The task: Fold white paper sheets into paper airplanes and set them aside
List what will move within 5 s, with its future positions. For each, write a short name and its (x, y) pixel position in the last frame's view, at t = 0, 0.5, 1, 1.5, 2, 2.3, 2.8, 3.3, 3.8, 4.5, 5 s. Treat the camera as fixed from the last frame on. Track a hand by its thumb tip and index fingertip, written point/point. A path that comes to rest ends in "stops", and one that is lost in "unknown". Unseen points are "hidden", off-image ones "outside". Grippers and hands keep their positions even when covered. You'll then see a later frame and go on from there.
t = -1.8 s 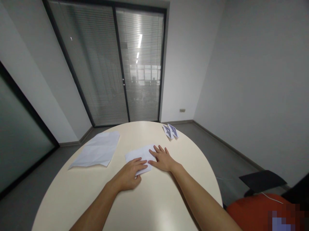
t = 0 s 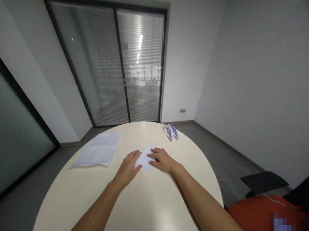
folded white paper sheet: (144, 158) (144, 159) (144, 159) (144, 160) (144, 161) (144, 159) (144, 159) (143, 160) (143, 159) (147, 164) (145, 164)
left hand: (139, 164)/(142, 154) (143, 167)/(144, 162) (148, 170)/(145, 159) (146, 170)/(144, 158) (144, 166)/(144, 158) (141, 164)/(142, 160) (142, 169)/(145, 163) (141, 174)/(143, 163) (137, 167)/(143, 163) (139, 167)/(143, 168) (145, 171)/(145, 161)
right hand: (150, 163)/(147, 155) (150, 163)/(149, 157) (149, 160)/(148, 155) (151, 158)/(148, 155) (147, 168)/(144, 156) (147, 164)/(145, 157) (148, 166)/(147, 158) (148, 164)/(147, 157) (149, 163)/(149, 160) (151, 165)/(148, 159) (150, 168)/(147, 164)

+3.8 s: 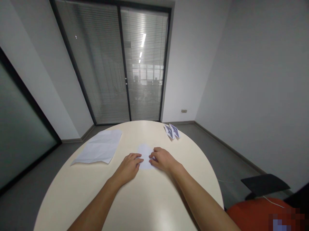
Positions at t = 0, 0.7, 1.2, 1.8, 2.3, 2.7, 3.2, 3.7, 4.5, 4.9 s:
folded white paper sheet: (145, 157) (149, 162) (147, 162) (146, 163) (148, 164) (147, 164) (148, 164) stops
left hand: (138, 165)/(144, 161) (141, 165)/(145, 166) (146, 169)/(147, 159) (147, 172)/(147, 158) (145, 176)/(149, 161) (145, 176)/(148, 162) (145, 175)/(147, 160) (146, 173)/(148, 159) stops
right hand: (151, 161)/(150, 158) (153, 163)/(149, 158) (151, 166)/(148, 162) (149, 171)/(146, 159) (153, 159)/(147, 153) (152, 159)/(146, 151) (153, 159)/(147, 153) (150, 160)/(150, 158) (151, 160)/(149, 160) (149, 163)/(148, 161)

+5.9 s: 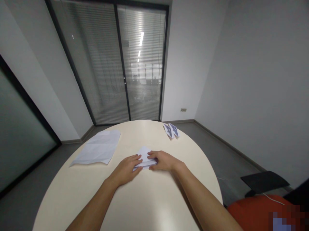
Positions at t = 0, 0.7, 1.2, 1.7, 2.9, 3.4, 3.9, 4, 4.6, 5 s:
folded white paper sheet: (145, 159) (145, 159) (145, 160) (144, 161) (144, 166) (144, 167) (141, 165) (141, 164) (143, 158) (145, 155)
left hand: (141, 168)/(144, 161) (137, 161)/(140, 160) (135, 162)/(139, 155) (136, 161)/(141, 159) (142, 164)/(138, 155) (140, 164)/(141, 156) (143, 167)/(144, 158) (145, 169)/(143, 158) (144, 168)/(146, 162) (142, 162)/(146, 161)
right hand: (151, 170)/(147, 159) (153, 161)/(150, 160) (155, 158)/(150, 155) (151, 159)/(144, 158) (151, 162)/(146, 160) (152, 159)/(147, 153) (154, 156)/(148, 154) (154, 156)/(149, 154) (155, 160)/(153, 159) (156, 157)/(150, 154)

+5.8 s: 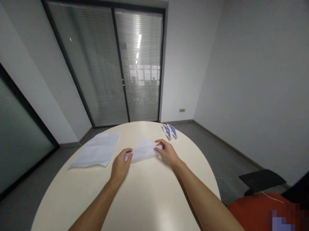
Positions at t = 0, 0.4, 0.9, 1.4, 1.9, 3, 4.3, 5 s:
folded white paper sheet: (144, 150) (144, 157) (145, 160) (142, 162) (143, 162) (146, 163) (145, 159) (145, 159)
left hand: (131, 153)/(132, 151) (132, 155)/(131, 152) (131, 161)/(133, 156) (134, 164)/(142, 159) (139, 166)/(143, 159) (142, 173)/(145, 162) (135, 163)/(136, 158) (134, 162)/(131, 158)
right hand: (155, 148)/(155, 143) (156, 149)/(156, 141) (157, 153)/(154, 146) (142, 164)/(138, 156) (147, 162)/(143, 153) (150, 158)/(147, 150) (159, 155)/(159, 151) (160, 155)/(160, 151)

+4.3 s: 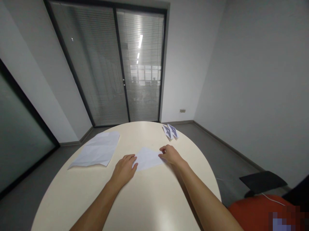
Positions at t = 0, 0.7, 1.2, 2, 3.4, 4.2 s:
left hand: (136, 163)/(137, 158) (135, 162)/(132, 158) (134, 162)/(129, 158) (133, 162)/(130, 160) (133, 162)/(132, 161) (137, 164)/(134, 163)
right hand: (160, 155)/(160, 152) (161, 156)/(160, 152) (161, 156)/(163, 154) (161, 156)/(161, 155) (161, 156)/(159, 156) (160, 156)/(159, 158)

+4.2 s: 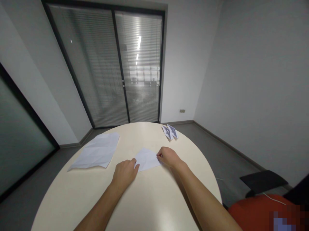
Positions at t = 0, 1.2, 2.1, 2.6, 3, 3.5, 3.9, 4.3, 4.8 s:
left hand: (137, 165)/(135, 164) (137, 166)/(137, 165) (132, 160)/(134, 157) (131, 161)/(132, 155) (130, 162)/(135, 158) (142, 170)/(148, 162) (144, 168)/(147, 161) (142, 166)/(143, 160) (144, 168)/(143, 161)
right hand: (160, 157)/(159, 159) (157, 162)/(159, 161) (160, 153)/(158, 154) (159, 153)/(157, 150) (160, 154)/(155, 153) (158, 156)/(152, 155) (155, 159)/(152, 158) (153, 159)/(148, 156) (153, 159)/(149, 155)

